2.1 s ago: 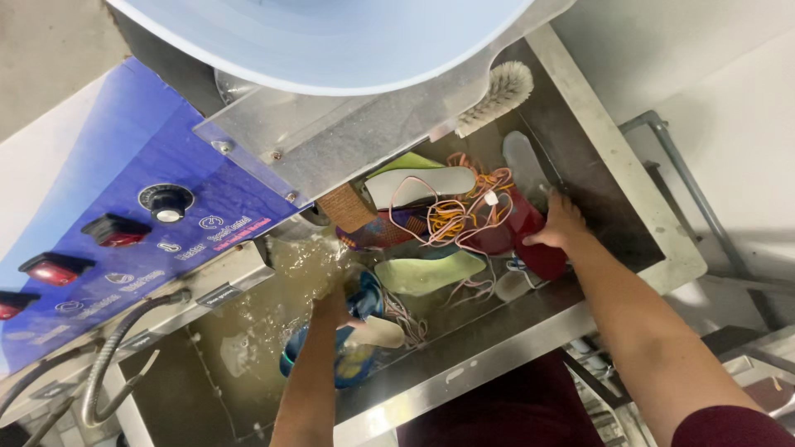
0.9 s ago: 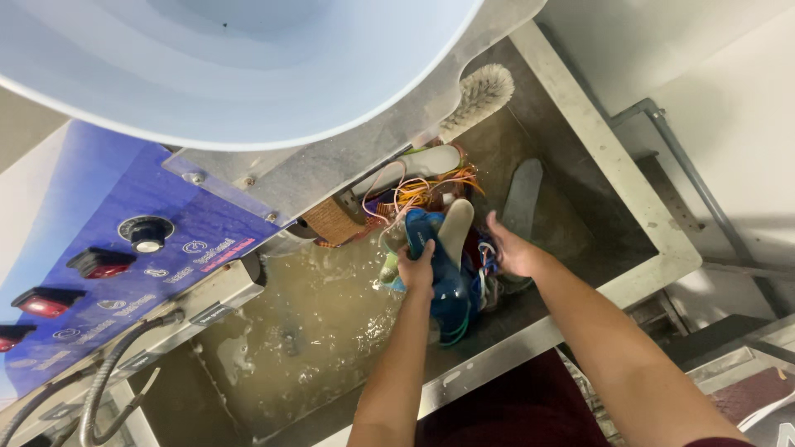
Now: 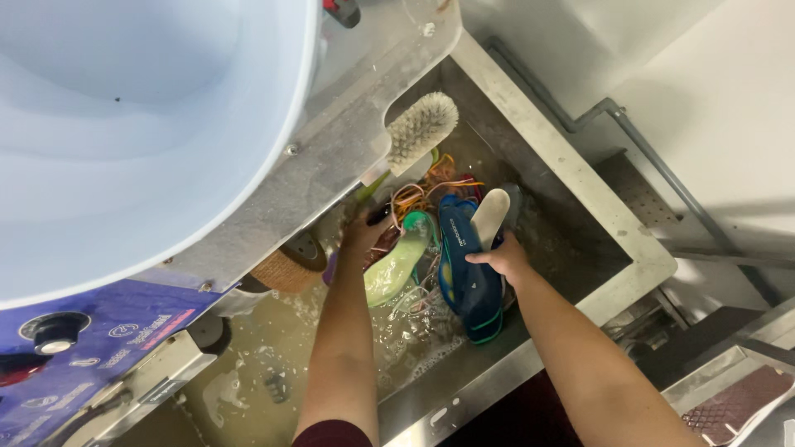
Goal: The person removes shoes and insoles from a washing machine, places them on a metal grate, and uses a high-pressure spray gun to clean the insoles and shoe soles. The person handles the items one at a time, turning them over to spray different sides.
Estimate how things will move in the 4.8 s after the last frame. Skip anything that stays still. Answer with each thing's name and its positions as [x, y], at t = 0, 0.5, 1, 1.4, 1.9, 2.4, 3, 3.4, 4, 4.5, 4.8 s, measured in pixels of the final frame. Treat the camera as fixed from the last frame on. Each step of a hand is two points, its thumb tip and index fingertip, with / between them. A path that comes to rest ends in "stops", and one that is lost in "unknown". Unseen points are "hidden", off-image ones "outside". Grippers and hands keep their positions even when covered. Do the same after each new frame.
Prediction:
pale green insole: [393, 269] [405, 321] [383, 343] [390, 354] [396, 386] [508, 400] [506, 366] [612, 388] outside outside outside
dark blue insole with green underside: [470, 267] [438, 274] [420, 289] [444, 317] [496, 291] [599, 282] [591, 243] outside outside outside outside
beige insole: [489, 217] [447, 216] [424, 220] [484, 245] [546, 273] hidden hidden hidden hidden hidden hidden
tangled bunch of shoelaces: [422, 199] [389, 218] [316, 303] [364, 327] outside [539, 446] [557, 350] outside outside outside outside
left hand: [394, 220]/[373, 204] [405, 273]/[395, 280] [379, 296]/[374, 275] [411, 311]/[406, 278] [437, 366]/[435, 309] [547, 340]/[473, 252] [524, 300]/[475, 223] [676, 306]/[649, 181] outside outside outside
right hand: [470, 256]/[500, 231] [431, 259]/[434, 257] [409, 264]/[400, 265] [453, 278]/[435, 277] [484, 303]/[465, 286] [521, 280]/[480, 242] [528, 242]/[496, 203] [704, 255]/[636, 197] outside outside outside

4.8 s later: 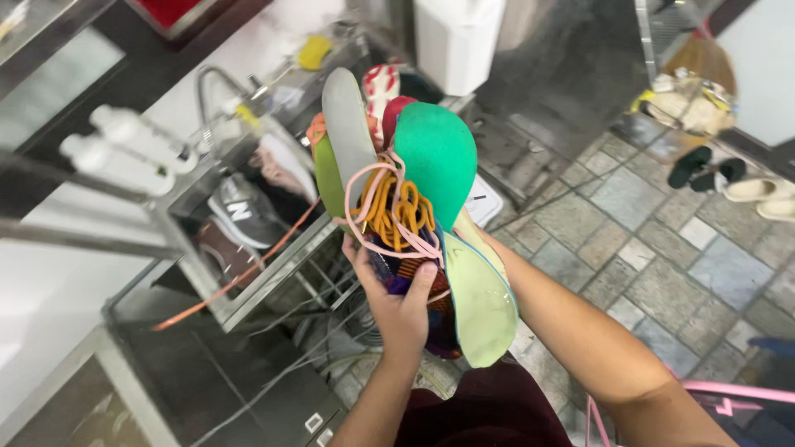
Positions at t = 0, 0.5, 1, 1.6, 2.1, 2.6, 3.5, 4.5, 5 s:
pale green insole: [482, 302] [725, 282] outside [727, 89] [668, 109] [689, 93] [706, 61] outside outside
dark blue insole with green underside: [437, 155] outside outside outside [683, 22] stops
beige insole: hidden hidden hidden outside [639, 17] stops
tangled bunch of shoelaces: [394, 209] [703, 135] outside [611, 47] [591, 78] [640, 32] stops
long orange shoelace: [248, 271] [499, 147] outside outside outside outside outside outside outside
left hand: [430, 266]/[368, 233] [695, 216]/[630, 157] outside [664, 66]/[611, 95] [610, 106]/[587, 119] [747, 142]/[740, 155] [763, 91]/[755, 100] [705, 39]/[686, 45] outside
right hand: [434, 231]/[409, 230] [666, 152]/[642, 131] outside [617, 90]/[599, 74] outside outside outside outside outside

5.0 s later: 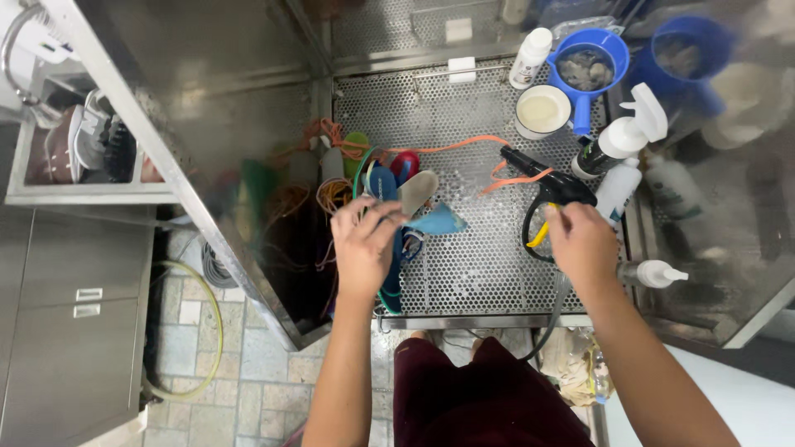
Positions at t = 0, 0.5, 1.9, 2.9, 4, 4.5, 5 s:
pale green insole: [429, 221] [433, 231] [468, 243] [468, 243] hidden hidden hidden
dark blue insole with green underside: [386, 199] [375, 208] [473, 242] [475, 238] [427, 191] stops
beige insole: [417, 191] [417, 191] [406, 201] [396, 238] [469, 234] [453, 203] hidden
blue and yellow insoles: hidden hidden [370, 193] [370, 193] [368, 206] [439, 240] [479, 245]
red insole: [405, 165] [405, 165] [405, 165] [405, 165] [405, 165] [405, 165] [401, 189]
left hand: [392, 228]/[401, 219] [399, 241]/[386, 214] [397, 220]/[382, 207] [376, 266]/[362, 241] [371, 225]/[353, 221] [431, 233]/[432, 223] [409, 202]/[378, 181]
right hand: [545, 213]/[560, 220] [437, 259]/[444, 236] [494, 245]/[493, 237] [512, 228]/[490, 224] [476, 262]/[485, 225] [443, 241]/[442, 218] [499, 264]/[502, 248]

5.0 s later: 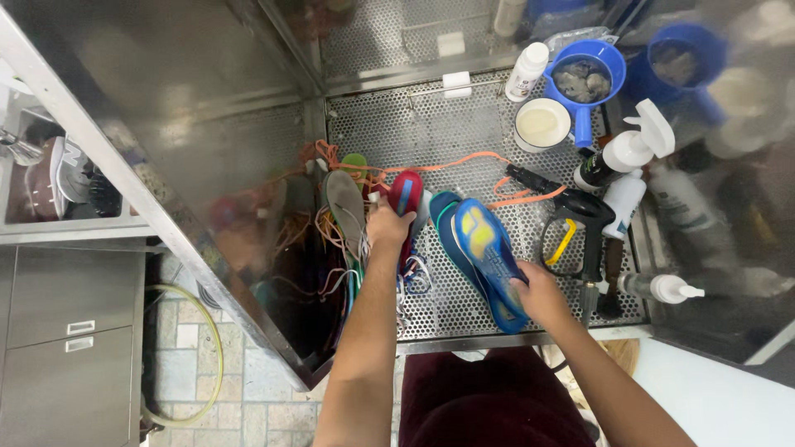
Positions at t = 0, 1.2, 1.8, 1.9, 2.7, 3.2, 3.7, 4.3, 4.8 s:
red insole: [405, 201] [489, 254] [445, 227] [445, 227] [445, 227] [445, 227] [445, 227] hidden hidden
beige insole: [347, 209] [355, 197] [488, 238] [484, 239] [459, 240] [459, 240] [459, 240] hidden hidden
red insole: hidden [383, 203] [383, 203] [383, 208] [359, 215] [373, 183] [497, 211] [468, 245] [457, 233]
grey insole with green underside: [424, 209] [424, 209] [424, 209] [424, 209] [424, 209] [424, 209] [424, 209] [423, 197] [502, 178]
left hand: [413, 212]/[380, 191] [358, 199]/[335, 195] [419, 220]/[400, 214] [406, 232]/[382, 218] [365, 241]/[360, 234] [390, 245]/[383, 232] [391, 233]/[385, 223] [424, 203]/[414, 195] [382, 308]/[335, 284]
right hand: [511, 277]/[513, 259] [494, 220]/[502, 204] [492, 250]/[493, 226] [493, 261]/[497, 233] [425, 285]/[425, 280] [404, 219]/[411, 187] [502, 213]/[507, 191] [460, 244]/[473, 211] [507, 181]/[507, 178]

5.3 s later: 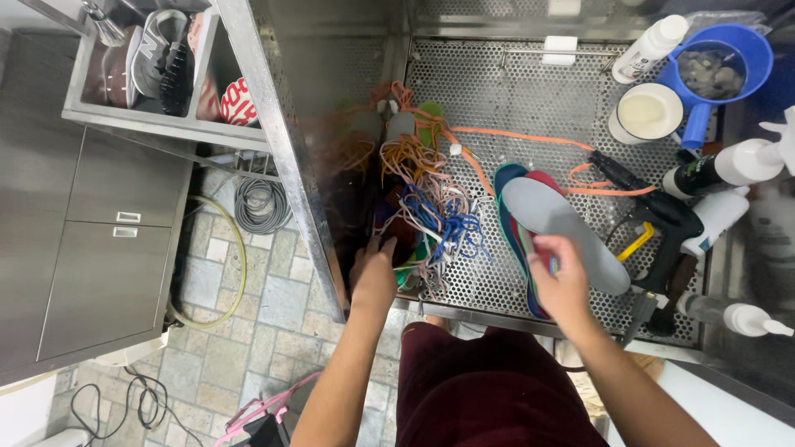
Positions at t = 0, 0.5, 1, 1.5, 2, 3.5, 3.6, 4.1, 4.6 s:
grey insole with green underside: [564, 232] [536, 242] [544, 236] [544, 236] [544, 236] hidden hidden hidden hidden
multicoloured patterned insole: hidden [396, 202] [427, 185] [423, 243] [446, 249] [604, 270] [604, 270] [604, 270] hidden
multicoloured patterned insole: hidden hidden [394, 225] hidden hidden [607, 200] [584, 200] [610, 240] [553, 229]
pale green insole: hidden [412, 223] [437, 208] [410, 171] [409, 159] [606, 228] [602, 234] [607, 213] [556, 241]
left hand: [381, 270]/[390, 241] [376, 221]/[381, 190] [409, 199]/[401, 178] [374, 171]/[374, 149] [376, 162]/[372, 129] [520, 205]/[531, 197] [511, 190]/[505, 193] [510, 186]/[490, 173] [409, 215]/[384, 209]
right hand: [531, 259]/[540, 245] [560, 253]/[562, 226] [454, 225]/[473, 176] [430, 252]/[441, 202] [500, 268]/[495, 249] [623, 269]/[651, 253] [620, 267]/[647, 252] [613, 252]/[655, 230] [552, 284]/[586, 242]

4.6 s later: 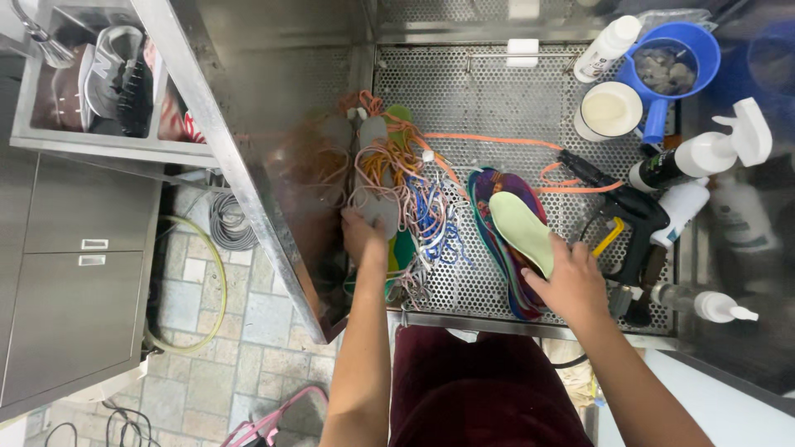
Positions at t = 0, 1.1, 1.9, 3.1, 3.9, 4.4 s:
olive green and grey insole: [376, 205] [522, 192] [510, 227] [511, 192] stops
olive green and grey insole: [399, 128] [367, 181] [378, 167] [515, 235] [542, 252] [542, 252]
green insole with yellow and red patches: [397, 258] [397, 258] [397, 258] [391, 233] [418, 239] [437, 200]
left hand: [381, 218]/[356, 214] [376, 205]/[353, 188] [371, 158]/[356, 143] [393, 222]/[367, 207] [403, 264]/[400, 223] [427, 216]/[403, 167]
right hand: [523, 275]/[553, 232] [534, 243]/[546, 190] [498, 257]/[528, 206] [500, 249]/[509, 223] [436, 199]/[458, 165] [462, 243]/[466, 211]

